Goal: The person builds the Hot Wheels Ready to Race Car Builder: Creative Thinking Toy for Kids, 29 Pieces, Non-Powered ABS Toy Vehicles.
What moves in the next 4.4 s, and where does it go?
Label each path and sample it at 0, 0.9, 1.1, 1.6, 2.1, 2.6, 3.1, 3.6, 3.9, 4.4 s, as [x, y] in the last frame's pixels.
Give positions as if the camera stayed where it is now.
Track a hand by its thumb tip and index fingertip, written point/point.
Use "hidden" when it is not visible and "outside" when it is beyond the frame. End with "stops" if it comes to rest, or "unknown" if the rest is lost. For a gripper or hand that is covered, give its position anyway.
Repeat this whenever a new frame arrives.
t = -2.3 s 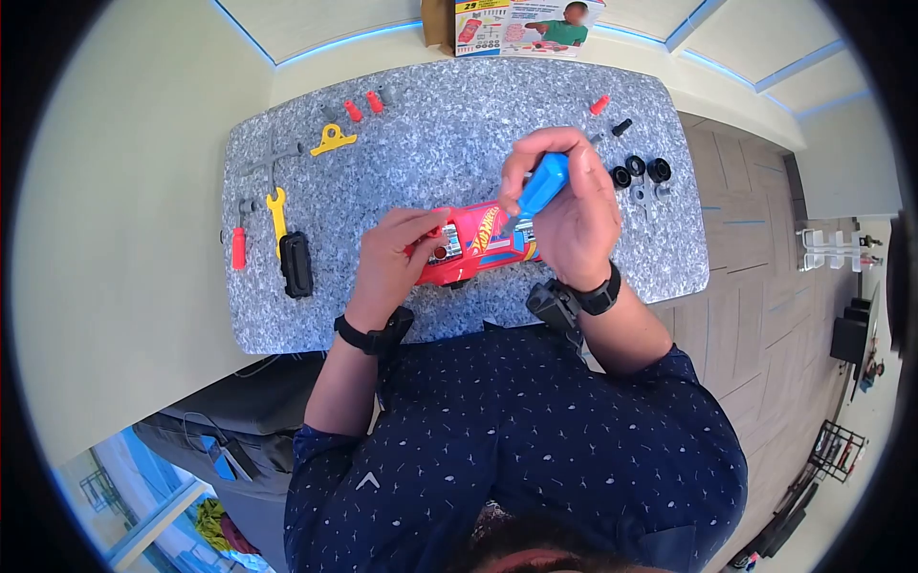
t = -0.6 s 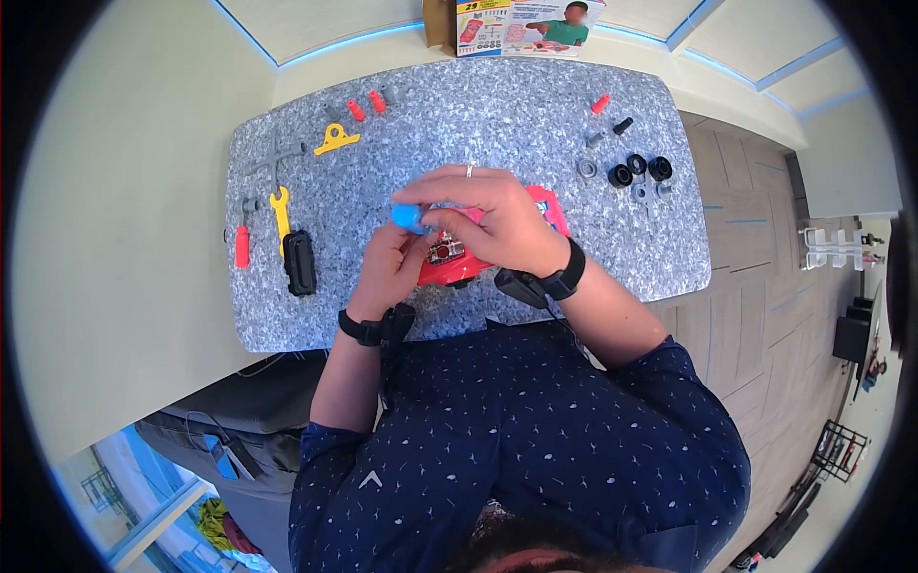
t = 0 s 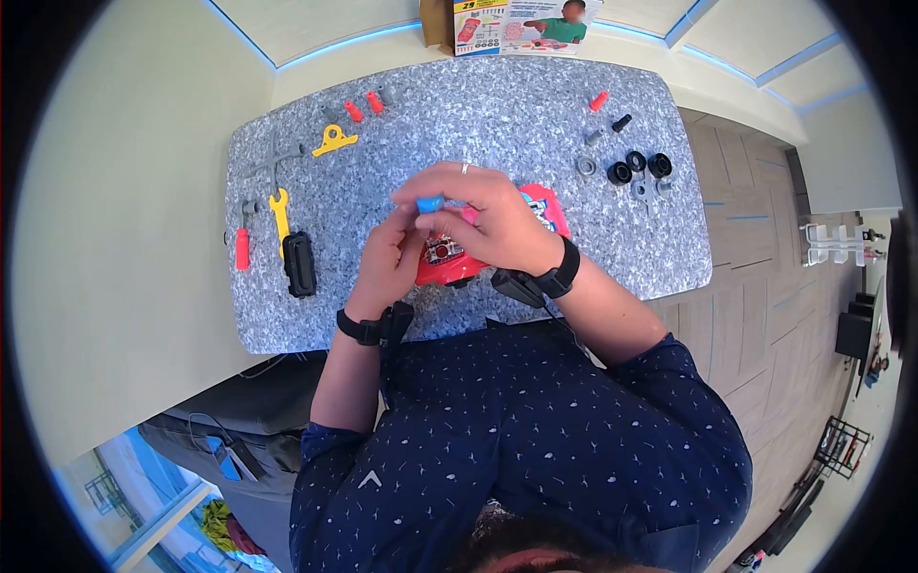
red and yellow toy car: [478, 236] [481, 239] [477, 247] [482, 246] [481, 244] [474, 253] [474, 255] [480, 249] stops
blue-handled screwdriver: [429, 206] [423, 207] [440, 192] [512, 156] [575, 129] [500, 217] [472, 228] [412, 255] [413, 239] [426, 248]
red screw: [598, 100] [598, 100] [598, 100] [597, 103] [506, 131] hidden hidden hidden hidden hidden
left hand: [424, 233]/[429, 205] [430, 232]/[429, 208] [445, 244]/[431, 199] [439, 248]/[431, 221] [435, 243]/[423, 212] [433, 261]/[416, 219] [458, 272]/[441, 242] [433, 269]/[430, 249] [430, 267]/[429, 243] [435, 264]/[429, 233]
right hand: [417, 229]/[404, 199] [418, 227]/[387, 185] [428, 217]/[401, 175] [604, 97]/[613, 87] [529, 134]/[532, 126] [482, 211]/[460, 210] [504, 194]/[440, 202] [422, 258]/[397, 247] [417, 271]/[408, 245] [427, 267]/[411, 238]

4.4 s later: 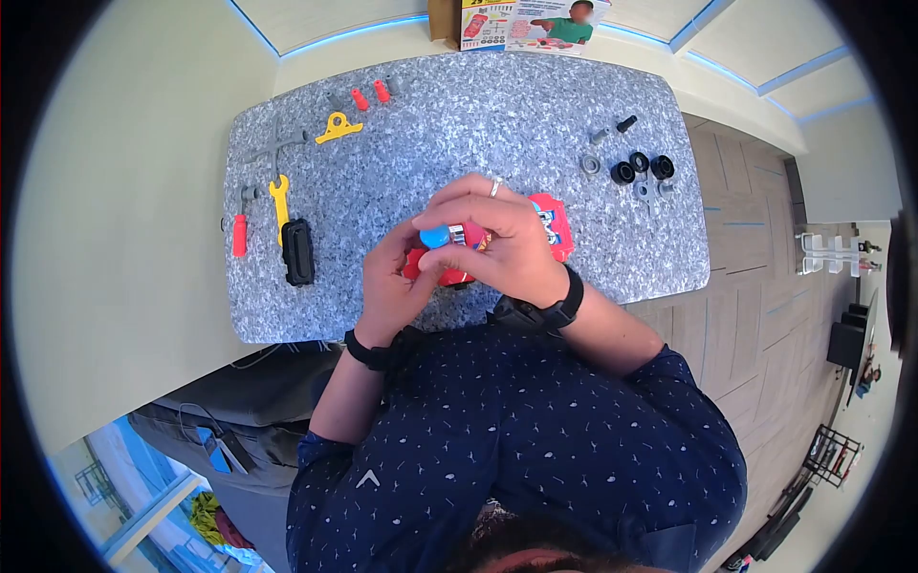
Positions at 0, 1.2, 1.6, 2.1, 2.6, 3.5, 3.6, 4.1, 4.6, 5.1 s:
red and yellow toy car: [485, 241] [482, 240] [494, 228] [457, 216] [450, 214] [466, 209] [467, 208] [455, 205] [448, 204] [459, 203]
blue-handled screwdriver: [435, 236] [511, 194] [575, 218] [622, 199] [625, 188] [469, 280] [484, 275] [602, 170] [552, 201] [428, 251]
red screw: hidden hidden hidden [471, 179] [453, 166] [470, 159] stops
red screw: hidden hidden hidden [457, 171] [436, 160] hidden hidden hidden hidden hidden
small black wheel: [622, 172] [622, 172] [622, 172] [622, 172] [612, 181] [430, 275] [429, 269] [399, 255] [389, 253] [388, 263]
gray hubcap ring: [590, 163] [590, 163] [590, 163] [590, 163] [590, 163] [590, 163] [590, 163] [586, 166] [506, 211] [397, 263]
left hand: [439, 254]/[434, 223] [466, 277]/[453, 213] [453, 260]/[474, 211] [465, 270]/[446, 203] [458, 293]/[417, 202] [456, 324]/[435, 207] [460, 306]/[431, 209] [429, 258]/[407, 215] [429, 266]/[401, 220] [428, 274]/[407, 229]
right hand: [434, 255]/[419, 225] [501, 210]/[490, 179] [563, 217]/[559, 203] [597, 202]/[612, 176] [613, 197]/[613, 169] [449, 301]/[429, 262] [454, 286]/[441, 248] [582, 180]/[591, 157] [513, 213]/[511, 193] [405, 258]/[400, 241]

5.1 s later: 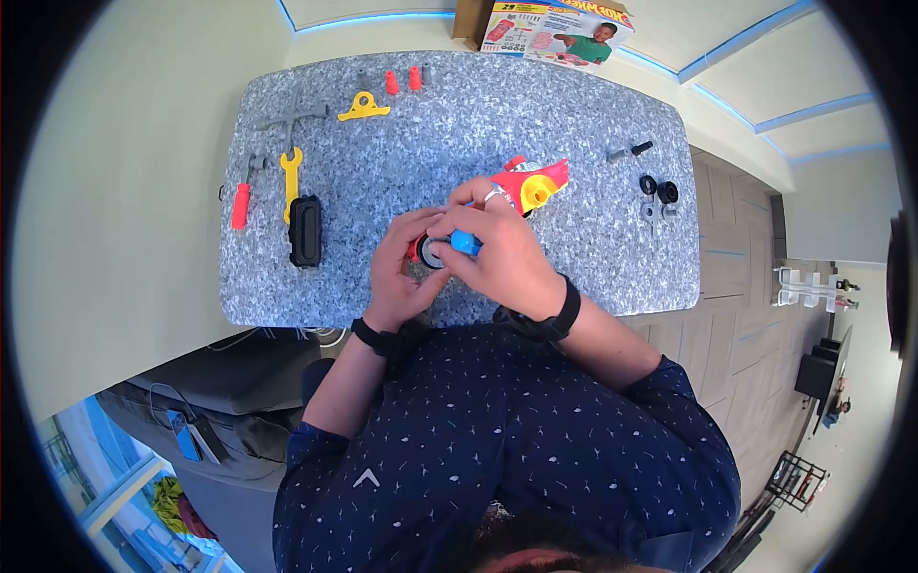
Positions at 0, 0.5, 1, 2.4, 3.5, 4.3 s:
red and yellow toy car: [495, 201] [493, 199] [492, 200] [487, 201] [491, 200] [468, 223]
blue-handled screwdriver: [465, 244] [474, 244] [452, 250] [603, 195] [473, 253] [507, 232]
gray screw: [617, 155] [617, 155] [617, 155] [617, 155] [436, 250] [444, 254]
right hand: [438, 248]/[438, 230] [439, 247]/[440, 230] [431, 244]/[439, 231] [588, 187]/[602, 161] [436, 249]/[424, 245] [544, 240]/[493, 216]

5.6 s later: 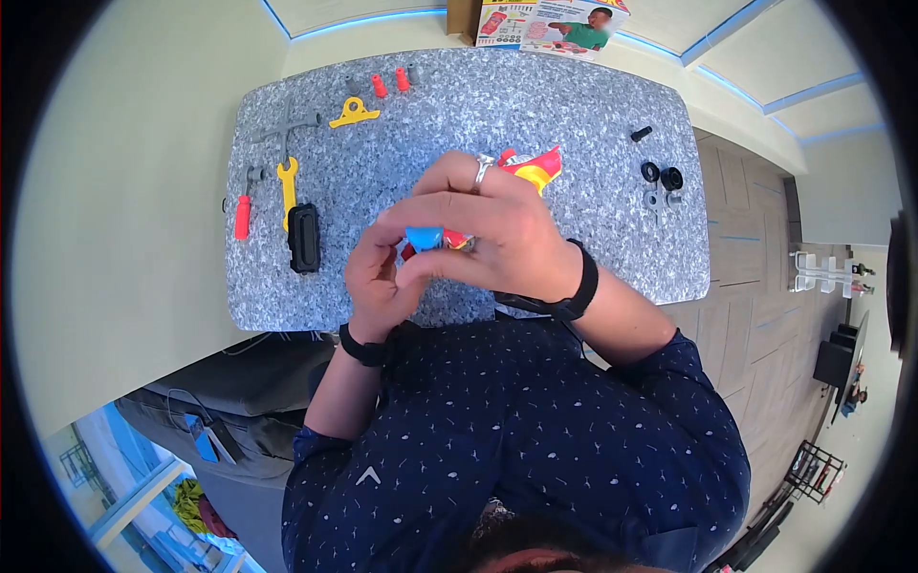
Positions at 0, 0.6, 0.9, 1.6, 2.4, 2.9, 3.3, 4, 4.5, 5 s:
red and yellow toy car: [495, 193] [493, 185] [497, 185] [499, 194] [483, 195] [485, 221] [474, 228] [468, 227] stops
blue-handled screwdriver: [425, 239] [403, 262] [433, 242] [411, 259] [648, 172] [565, 222] [681, 172] [551, 249] [653, 195] [643, 168]
red screw: [508, 155] [508, 153] [509, 154] [515, 157] [508, 150] [506, 186] stops
small black wheel: hidden hidden hidden hidden [417, 238] [383, 240] stops
gray hubcap ring: hidden hidden hidden hidden [417, 236] [383, 241] stops
gray screw: hidden hidden hidden hidden [416, 234] [381, 244] stops
large black wheel: [671, 178] [671, 178] [671, 178] [671, 178] [671, 178] [671, 178] [671, 177] [513, 232] [506, 229] [506, 229]
left hand: [419, 248]/[422, 224] [421, 262]/[426, 241] [421, 264]/[427, 241] [441, 264]/[438, 251] [425, 254]/[430, 204] [482, 245]/[489, 186] [488, 239]/[495, 197] [491, 234]/[491, 175] [527, 257]/[497, 178] [517, 254]/[499, 185]
right hand: [424, 251]/[381, 220] [413, 292]/[396, 244] [414, 272]/[389, 232] [399, 295]/[405, 236] [618, 165]/[630, 149] [536, 237]/[539, 200] [670, 192]/[680, 163] [508, 264]/[511, 205] [624, 193]/[644, 172] [633, 179]/[642, 165]

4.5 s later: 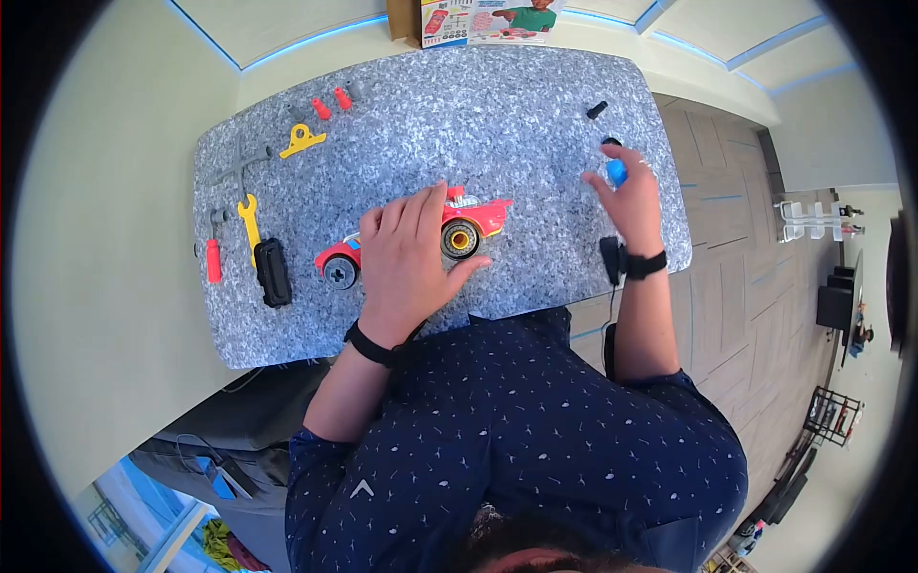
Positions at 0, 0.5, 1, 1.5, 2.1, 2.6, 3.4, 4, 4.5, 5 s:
red and yellow toy car: [423, 238] [416, 237] [419, 240] [414, 239] [420, 234] [413, 234] [415, 237] [397, 237] [415, 227] [415, 228]
blue-handled screwdriver: [615, 172] [603, 144] [500, 232] [488, 248] [605, 168] [578, 140] [504, 211] [472, 245] [473, 209] [469, 194]
small black wheel: [340, 271] [340, 271] [340, 271] [340, 271] [340, 271] [340, 271] [340, 271] [339, 266] [335, 248] [335, 247]
gray hubcap ring: [339, 272] [339, 272] [339, 272] [339, 272] [339, 272] [339, 272] [339, 272] [337, 268] [334, 250] [334, 249]
gray screw: [337, 274] [337, 274] [337, 274] [337, 274] [337, 274] [337, 274] [337, 274] [336, 271] [333, 252] [332, 251]
black hubcap ring: [611, 143] [597, 143] [459, 236] [458, 238] [458, 236] [458, 236] [458, 236] hidden hidden hidden
black screw: [597, 109] [597, 109] [597, 109] [597, 109] [597, 109] [536, 137] hidden hidden hidden hidden
left hand: [486, 260]/[441, 185] [475, 259]/[445, 192] [477, 257]/[450, 199] [465, 253]/[446, 199] [478, 253]/[448, 195] [483, 257]/[448, 196] [492, 260]/[449, 199] [483, 257]/[467, 230] [460, 225]/[463, 203] [457, 226]/[456, 205]
right hand: [584, 175]/[603, 149] [594, 158]/[602, 142] [470, 235]/[459, 224] [458, 262]/[450, 227] [588, 166]/[599, 135] [539, 142]/[532, 136] [547, 188]/[461, 208] [468, 243]/[438, 224] [463, 225]/[441, 185] [454, 237]/[433, 182]

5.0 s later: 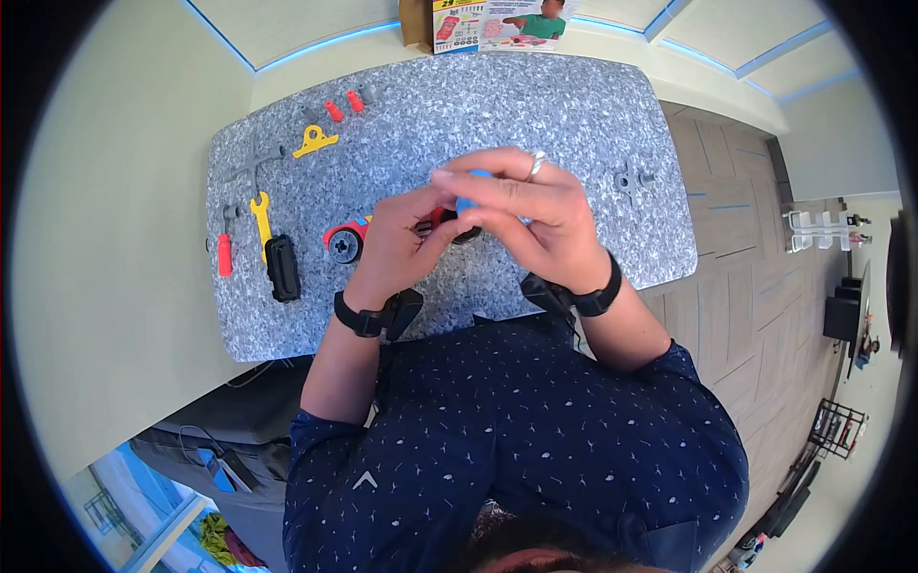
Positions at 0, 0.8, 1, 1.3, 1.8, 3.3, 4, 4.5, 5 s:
red and yellow toy car: [422, 226] [419, 227] [416, 229] [416, 229] [418, 228] [384, 206] [391, 203] stops
blue-handled screwdriver: [472, 192] [468, 209] [506, 182] [468, 212] [451, 205] [622, 183] [496, 257] [492, 252] [632, 208]
small black wheel: [344, 244] [345, 243] [344, 244] [345, 244] [344, 242] [448, 241] [460, 233] stops
large black wheel: [465, 229] hidden hidden hidden hidden [379, 147] [390, 149] stops
silver bumper piece: [625, 182] [625, 182] [625, 182] [625, 182] [625, 182] [612, 187] [434, 277] [414, 274] [422, 272]
left hand: [463, 226]/[462, 205] [463, 229]/[466, 205] [467, 229]/[465, 206] [466, 232]/[467, 209] [470, 235]/[467, 205] [374, 228]/[373, 203] [404, 243]/[379, 202] [433, 275]/[384, 205] [433, 271]/[392, 204]
right hand: [457, 233]/[438, 179] [451, 220]/[423, 176] [459, 224]/[435, 179] [449, 232]/[426, 179] [444, 226]/[435, 183] [614, 196]/[619, 173] [461, 274]/[472, 262] [452, 264]/[480, 244] [610, 204]/[634, 181]

